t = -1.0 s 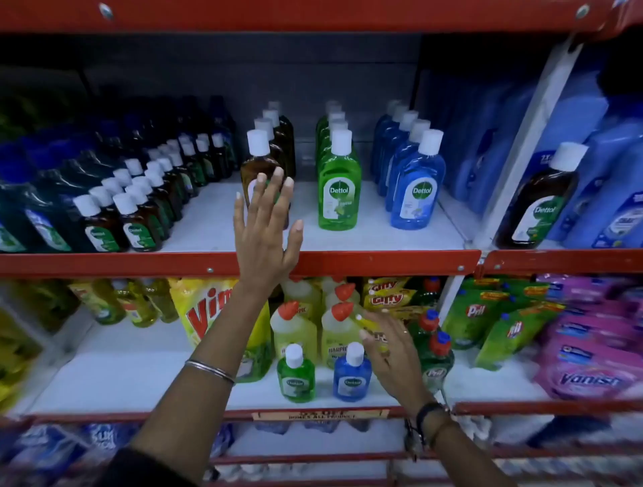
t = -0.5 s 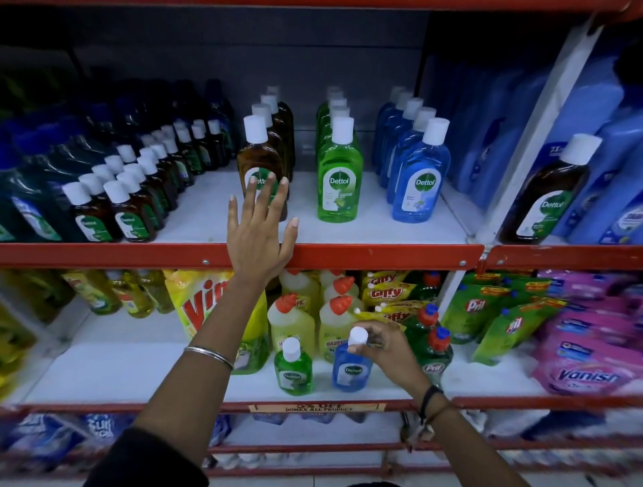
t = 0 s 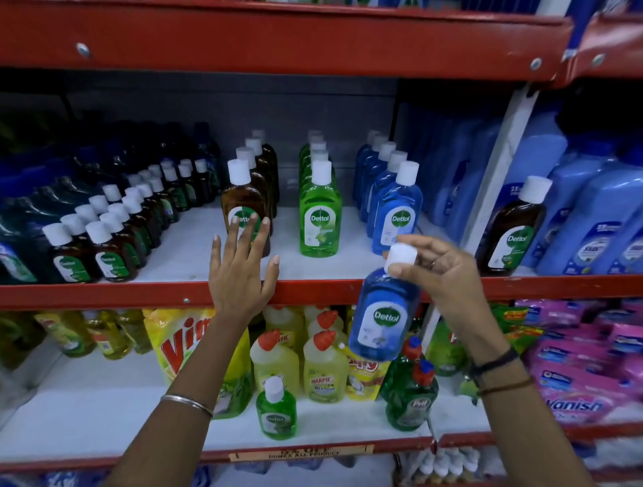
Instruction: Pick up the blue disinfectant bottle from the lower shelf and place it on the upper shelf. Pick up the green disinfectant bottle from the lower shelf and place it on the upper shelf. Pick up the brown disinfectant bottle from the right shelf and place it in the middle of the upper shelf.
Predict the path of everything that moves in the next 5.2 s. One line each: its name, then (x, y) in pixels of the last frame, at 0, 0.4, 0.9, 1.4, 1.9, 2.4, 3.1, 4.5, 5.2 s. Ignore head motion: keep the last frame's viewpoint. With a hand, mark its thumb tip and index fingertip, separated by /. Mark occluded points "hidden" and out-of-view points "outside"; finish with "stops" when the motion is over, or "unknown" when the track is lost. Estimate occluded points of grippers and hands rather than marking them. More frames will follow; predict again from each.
blue Dettol bottle: (385, 309) (411, 226) (405, 235) stops
green Dettol bottle: (276, 413) (276, 413) (276, 413) (276, 413) (271, 413) (300, 361) (318, 223) (322, 233) (322, 233)
brown Dettol bottle: (513, 233) (513, 233) (513, 233) (513, 233) (513, 233) (513, 233) (513, 233) (511, 235) (439, 237)
left hand: (274, 254)/(264, 220) (273, 256)/(263, 221) (272, 255)/(263, 220) (247, 261)/(239, 227) (245, 260)/(238, 227) (246, 262)/(240, 230) (245, 261)/(241, 231) (246, 262)/(237, 232) (227, 262)/(218, 231)
right hand: (393, 275)/(395, 241) (429, 167)/(431, 154) (410, 192)/(414, 173) (379, 264)/(389, 239) (260, 409)/(266, 381) (296, 335)/(298, 305) (319, 179)/(323, 157) (524, 189)/(538, 178) (446, 157)/(475, 148)

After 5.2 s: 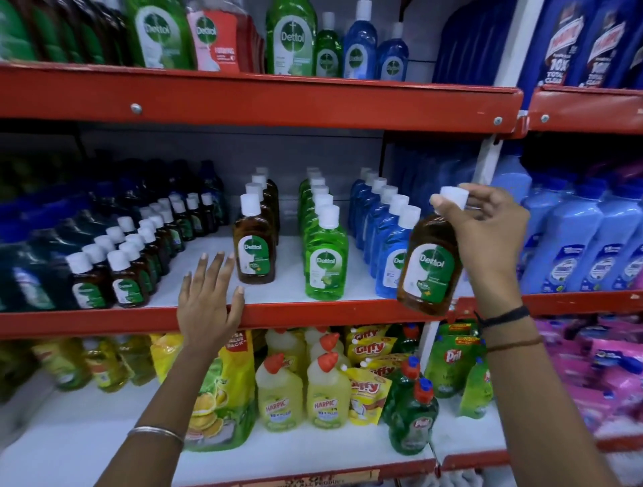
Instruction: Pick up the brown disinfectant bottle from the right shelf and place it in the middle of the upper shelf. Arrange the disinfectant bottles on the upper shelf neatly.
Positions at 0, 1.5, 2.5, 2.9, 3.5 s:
brown Dettol bottle: (432, 259) (249, 262) stops
left hand: (239, 286)/(230, 257) (215, 262)/(227, 239) (298, 252)/(306, 229) (321, 265)/(321, 241) (391, 244)/(389, 232)
right hand: (435, 193)/(458, 185) (276, 248)/(272, 252) (363, 250)/(346, 239) (398, 265)/(387, 248) (456, 248)/(426, 240)

